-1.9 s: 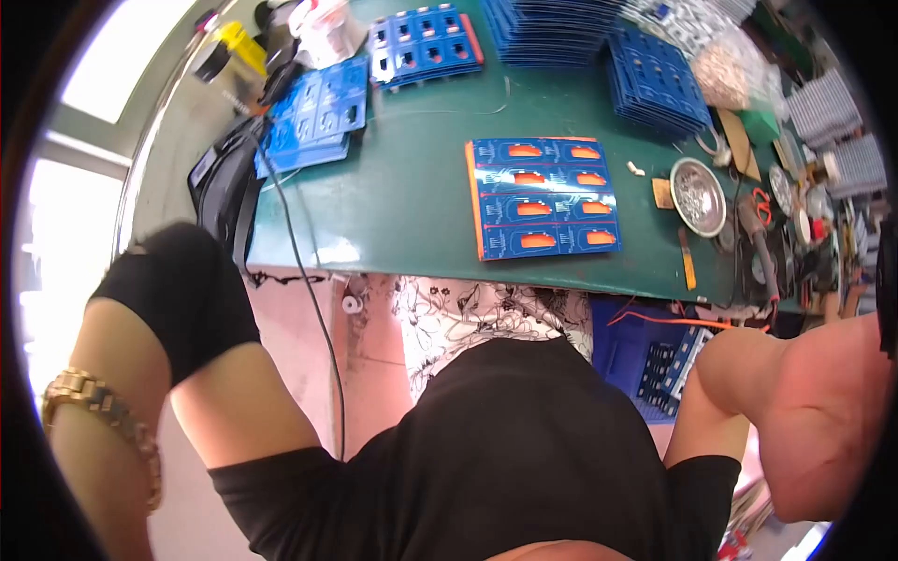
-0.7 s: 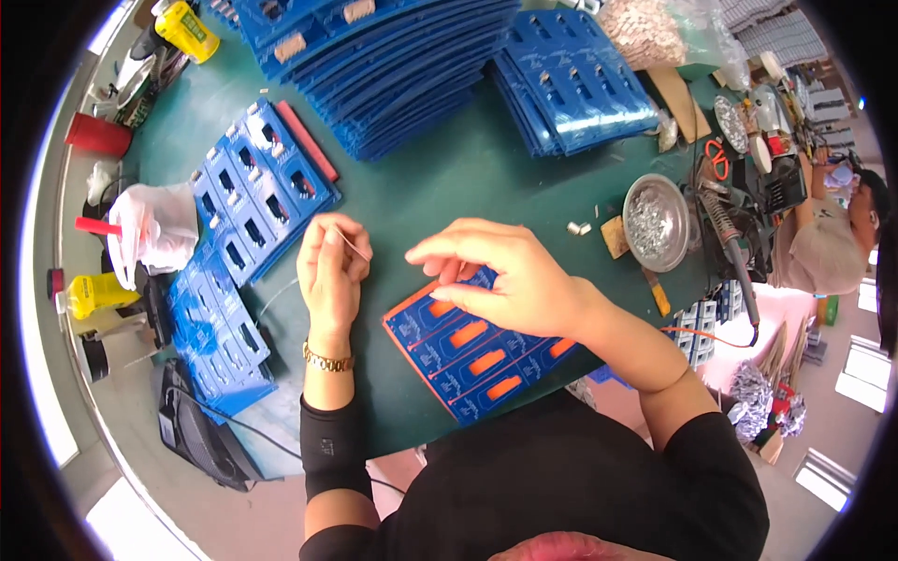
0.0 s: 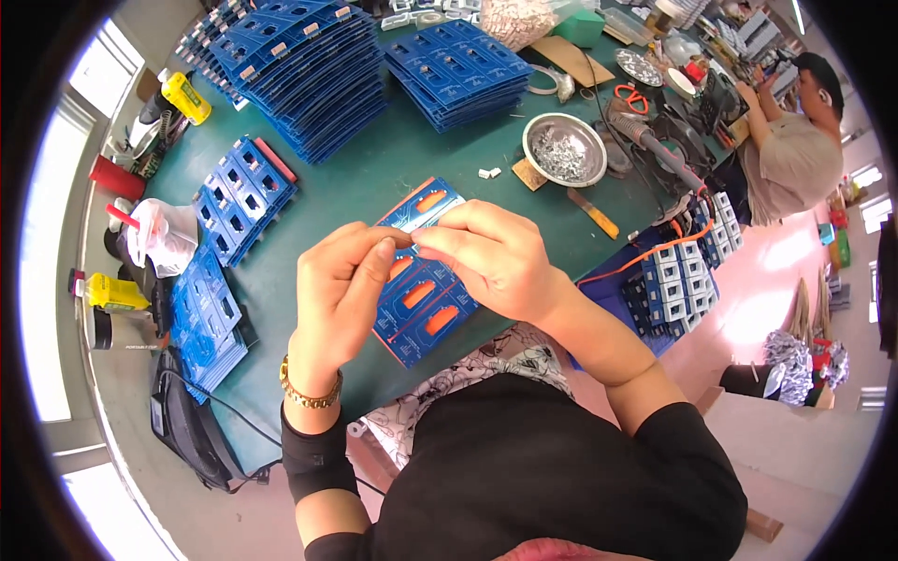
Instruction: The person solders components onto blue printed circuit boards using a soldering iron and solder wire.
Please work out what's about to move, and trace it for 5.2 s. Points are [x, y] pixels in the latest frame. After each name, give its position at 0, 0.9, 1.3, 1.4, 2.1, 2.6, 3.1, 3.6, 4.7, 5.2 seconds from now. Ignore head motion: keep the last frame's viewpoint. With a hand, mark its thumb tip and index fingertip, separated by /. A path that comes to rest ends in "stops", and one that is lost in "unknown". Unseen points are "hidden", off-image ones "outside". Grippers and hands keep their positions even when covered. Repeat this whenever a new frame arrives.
grey and orange soldering iron: [657, 149] [657, 149] [657, 149] [657, 149] [657, 149] [657, 149] [657, 149] [657, 149] [682, 218] [537, 244]
thin silver solder wire: [414, 250] [257, 317] [257, 317] [257, 317] [257, 317] [257, 317] [257, 317] [257, 317] [292, 297] [299, 314]
short stack of blue circuit boards: [456, 70] [463, 66] [454, 67] [457, 64] [450, 72] [459, 65] [464, 107] stops
left hand: [391, 247]/[403, 243] [402, 69]/[418, 96] [426, 68]/[419, 88] [447, 75]/[427, 87] [426, 70]/[399, 82] [442, 73]/[405, 77] [432, 108]/[403, 91] [381, 315]/[375, 283] [329, 331]/[333, 325] [373, 352]/[378, 348]
right hand: [435, 252]/[421, 228] [515, 33]/[513, 47] [508, 44]/[503, 56] [504, 49]/[505, 52] [464, 46]/[481, 59] [470, 48]/[472, 51] [498, 40]/[505, 26] [668, 185]/[662, 173] [683, 209]/[680, 178] [515, 252]/[514, 230]

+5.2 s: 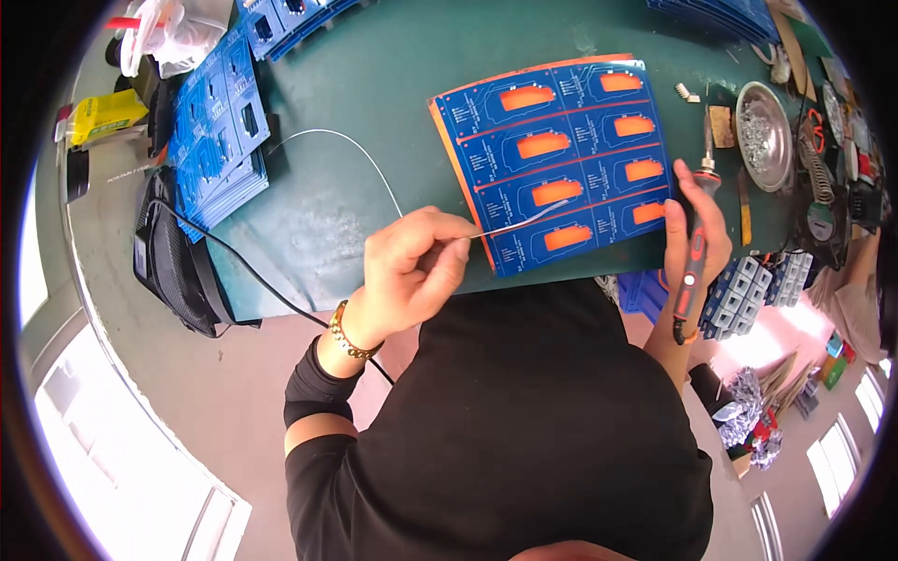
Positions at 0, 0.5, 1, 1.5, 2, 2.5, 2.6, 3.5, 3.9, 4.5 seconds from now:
grey and orange soldering iron: [700, 217] [703, 211] [698, 209] [701, 213] [699, 218] [687, 209] [696, 211] [691, 214] [698, 224] [694, 294]
thin silver solder wire: [370, 158] [372, 161] [387, 156] [380, 150] [376, 158] [370, 153] [376, 164] [390, 167] [455, 222] [441, 196]
left hand: [459, 238]/[468, 236] [480, 237]/[490, 232] [472, 236]/[481, 233] [478, 235]/[486, 228] [468, 235]/[477, 228] [442, 244]/[469, 223] [454, 244]/[480, 222] [459, 245]/[477, 213] [515, 288]/[520, 288] [518, 256]/[523, 252]
right hand: [670, 200]/[684, 179] [679, 196]/[691, 177] [665, 192]/[684, 177] [667, 194]/[691, 174] [675, 194]/[692, 179] [648, 188]/[659, 175] [666, 190]/[674, 174] [656, 193]/[676, 174] [673, 198]/[691, 181] [693, 298]/[694, 268]

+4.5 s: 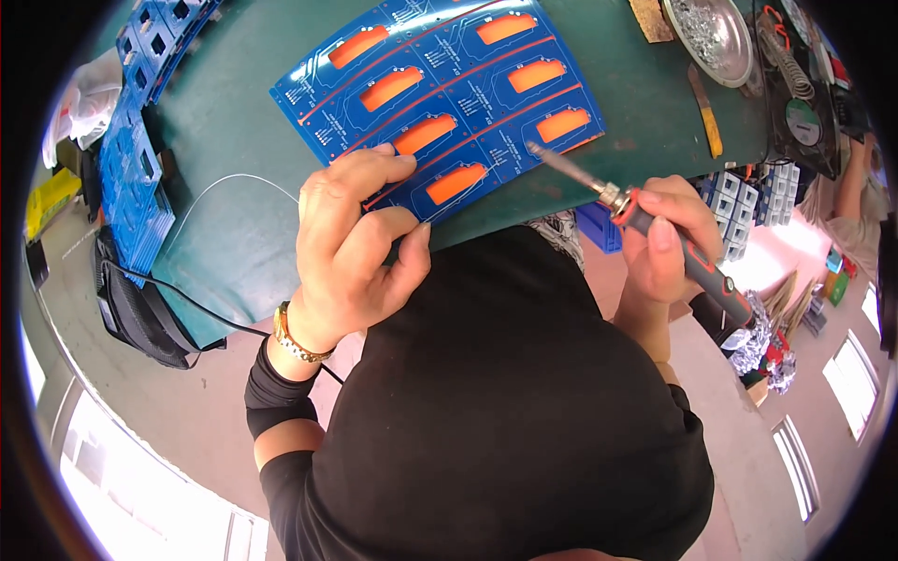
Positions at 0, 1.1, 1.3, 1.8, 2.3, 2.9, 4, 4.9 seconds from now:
grey and orange soldering iron: [650, 224] [624, 221] [626, 226] [627, 232] [622, 226] [633, 232] [621, 181] [591, 194]
thin silver solder wire: [274, 185] [280, 179] [283, 186] [295, 201] [296, 192] [296, 188] [261, 154] [267, 158]
left hand: [414, 220]/[407, 216] [417, 207]/[419, 209] [429, 204]/[430, 203] [440, 206]/[444, 201] [435, 197]/[439, 199] [431, 199]/[436, 198] [404, 147]/[405, 141] [422, 140]/[422, 131]
right hand: [654, 229]/[648, 190] [614, 212]/[608, 189] [617, 218]/[609, 194] [619, 226]/[611, 198] [614, 216]/[603, 192] [629, 226]/[620, 201] [605, 164]/[600, 139] [578, 179]/[573, 158]

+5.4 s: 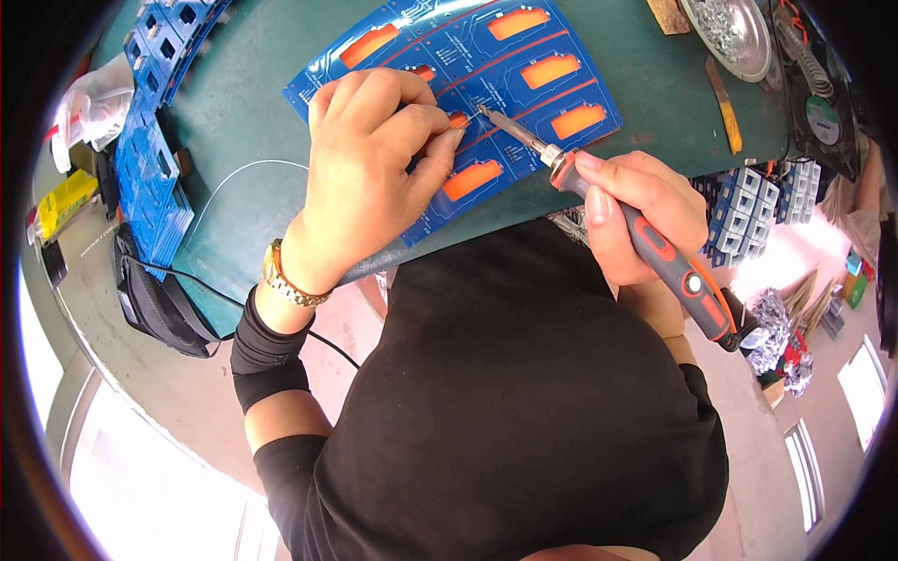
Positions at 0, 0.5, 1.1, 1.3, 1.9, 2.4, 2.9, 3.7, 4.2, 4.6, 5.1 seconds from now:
blue circuit board panel with eight cutouts: [466, 95] [467, 91] [459, 95] [461, 95] [461, 95] [468, 86] [450, 86] stops
grey and orange soldering iron: [606, 198] [816, 200] [595, 114] [585, 117] [584, 141] [739, 144] [745, 102] [540, 60] [535, 68] [541, 73] [550, 81]
thin silver solder wire: [283, 161] [226, 142] [248, 126] [251, 126] [263, 133] [227, 123] [221, 115] [218, 139] [227, 148] [231, 152] [234, 153]
left hand: [441, 137]/[440, 130] [390, 82]/[389, 70] [410, 84]/[409, 84] [413, 84]/[411, 81] [426, 86]/[429, 73] [360, 115]/[349, 88] [340, 121]/[330, 111] [358, 63]/[347, 67] [369, 58]/[361, 65] [374, 55]/[364, 60] [385, 61]/[373, 67]
right hand: [594, 182]/[586, 162] [814, 192]/[822, 155] [575, 101]/[571, 79] [569, 102]/[566, 85] [563, 123]/[559, 103] [740, 151]/[749, 120] [746, 80]/[741, 56] [520, 49]/[510, 18] [519, 57]/[507, 26] [517, 62]/[515, 33] [528, 64]/[523, 41]

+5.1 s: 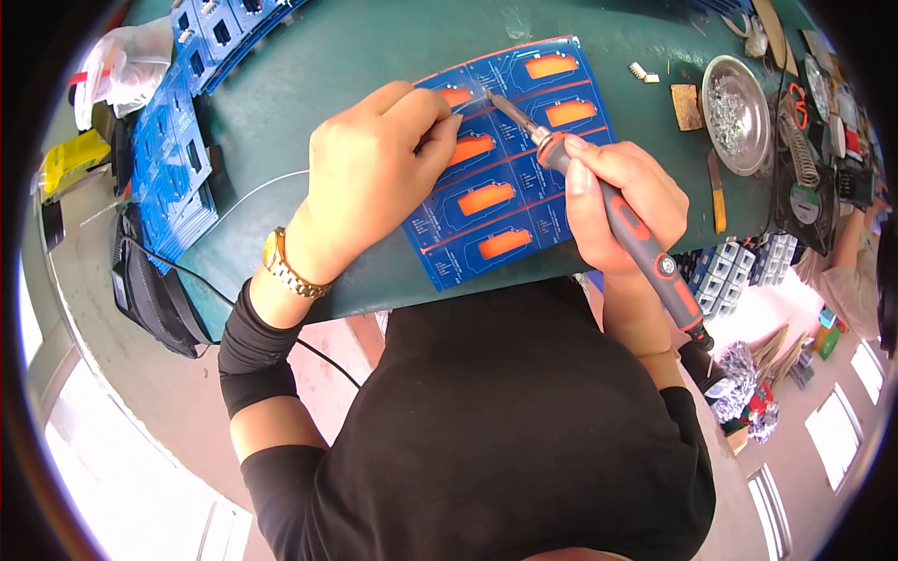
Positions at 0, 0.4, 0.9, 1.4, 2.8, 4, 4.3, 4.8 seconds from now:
blue circuit board panel with eight cutouts: [502, 160] [502, 160] [502, 160] [499, 160] [639, 143] [590, 186] [596, 185] [606, 193]
grey and orange soldering iron: [589, 180] [788, 240] [661, 191] [618, 194] [746, 241] [707, 254] [707, 258] [712, 264]
thin silver solder wire: [288, 174] [259, 162] [271, 163] [273, 159] [266, 206] stops
small white connector: hidden hidden hidden hidden [376, 138] [465, 109] [490, 104] [493, 106]
left hand: [445, 119]/[434, 123] [340, 180]/[336, 181] [358, 177]/[359, 177] [375, 184]/[374, 179] [366, 148]/[374, 119] [460, 108]/[467, 85] [472, 117]/[478, 100] [476, 111]/[481, 100]
right hand: [573, 159]/[577, 143] [796, 245]/[797, 217] [617, 196]/[642, 162] [577, 229]/[581, 189] [735, 211]/[752, 201] [687, 235]/[698, 222] [686, 238]/[698, 227] [691, 245]/[704, 233]

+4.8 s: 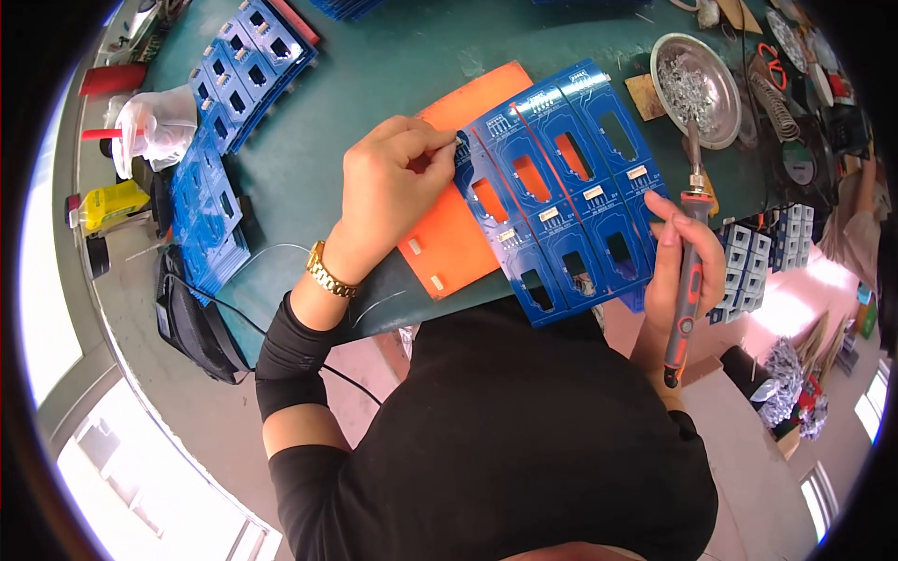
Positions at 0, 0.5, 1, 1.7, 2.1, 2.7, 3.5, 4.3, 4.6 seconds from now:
blue circuit board panel with eight cutouts: [561, 192] [558, 184] [560, 182] [574, 165] [544, 87] [485, 184] [487, 179] [478, 183] [476, 186]
grey and orange soldering iron: [693, 241] [692, 236] [695, 230] [731, 222] [759, 209] [651, 278] [550, 242] [543, 199] [547, 207]
small white connector: [459, 139] [454, 138] [455, 139] [443, 153] [354, 155] hidden hidden hidden hidden
left hand: [445, 146]/[448, 136] [442, 143]/[442, 133] [443, 147]/[443, 137] [433, 167]/[438, 143] [352, 176]/[348, 134] [356, 247]/[357, 235] [351, 238]/[356, 225] [347, 234]/[347, 224] [345, 235]/[346, 225]
right hand: [668, 228]/[676, 212] [662, 220]/[673, 204] [657, 217]/[677, 200] [685, 214]/[723, 214] [756, 263]/[770, 193] [686, 296]/[663, 242] [551, 246]/[518, 228] [556, 204]/[517, 186] [560, 210]/[519, 189]

